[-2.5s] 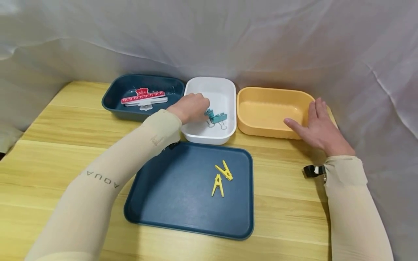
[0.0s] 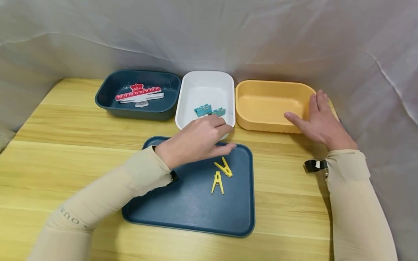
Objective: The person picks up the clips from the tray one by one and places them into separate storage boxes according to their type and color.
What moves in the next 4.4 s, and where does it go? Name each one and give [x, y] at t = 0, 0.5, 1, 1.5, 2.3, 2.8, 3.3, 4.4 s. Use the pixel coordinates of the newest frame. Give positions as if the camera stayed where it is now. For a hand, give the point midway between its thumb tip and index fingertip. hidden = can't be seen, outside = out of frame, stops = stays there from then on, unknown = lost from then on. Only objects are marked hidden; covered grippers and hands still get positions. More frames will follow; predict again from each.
left hand: [234, 140] [241, 157] [243, 166] [238, 168] [228, 168] stops

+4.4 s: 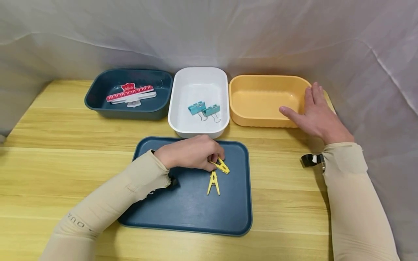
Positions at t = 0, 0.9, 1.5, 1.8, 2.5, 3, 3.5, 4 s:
yellow clothespin: [222, 166] [227, 160] [232, 157] [236, 154] [243, 141] [251, 136] [268, 130] [264, 127]
left hand: [221, 165] [225, 157] [230, 154] [233, 150] [240, 139] [249, 134] [264, 129] [260, 126]

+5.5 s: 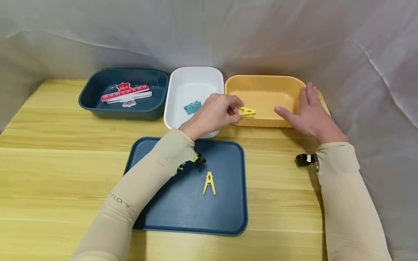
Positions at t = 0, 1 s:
yellow clothespin: [246, 112] [255, 95]
left hand: [243, 112] [251, 96]

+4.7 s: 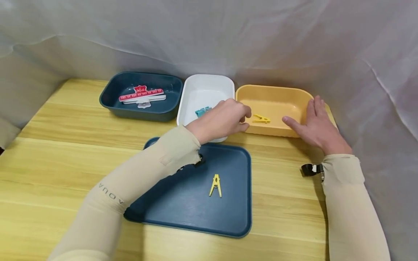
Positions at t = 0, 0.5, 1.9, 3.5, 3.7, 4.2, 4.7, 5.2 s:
left hand: [251, 123] [245, 138] [226, 178] [219, 187] stops

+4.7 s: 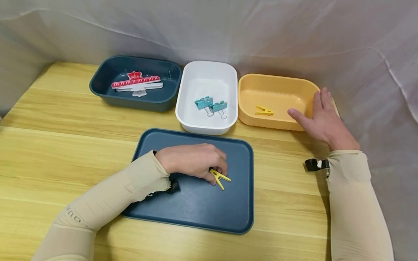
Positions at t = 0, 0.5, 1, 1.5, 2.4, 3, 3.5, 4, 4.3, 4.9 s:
yellow clothespin: [218, 176] [218, 176] [218, 176] [219, 176] [220, 177] [222, 176] [224, 172] [230, 168] [233, 166] [237, 164]
left hand: [221, 183] [221, 182] [220, 182] [220, 181] [220, 179] [224, 179] [226, 174] [232, 170] [234, 168] [238, 167]

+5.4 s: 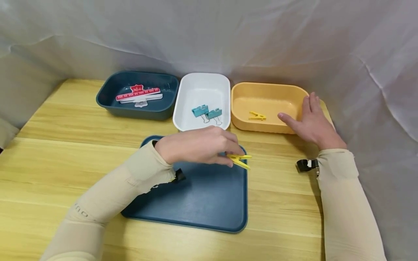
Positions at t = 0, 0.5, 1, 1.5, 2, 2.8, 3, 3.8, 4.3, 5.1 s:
yellow clothespin: [238, 159] [244, 155] [249, 153] [252, 153] [253, 154] [258, 145] [257, 137] [251, 114] [249, 107] [252, 100]
left hand: [239, 163] [246, 159] [250, 157] [254, 157] [254, 157] [258, 147] [257, 141] [253, 116] [251, 108] [253, 101]

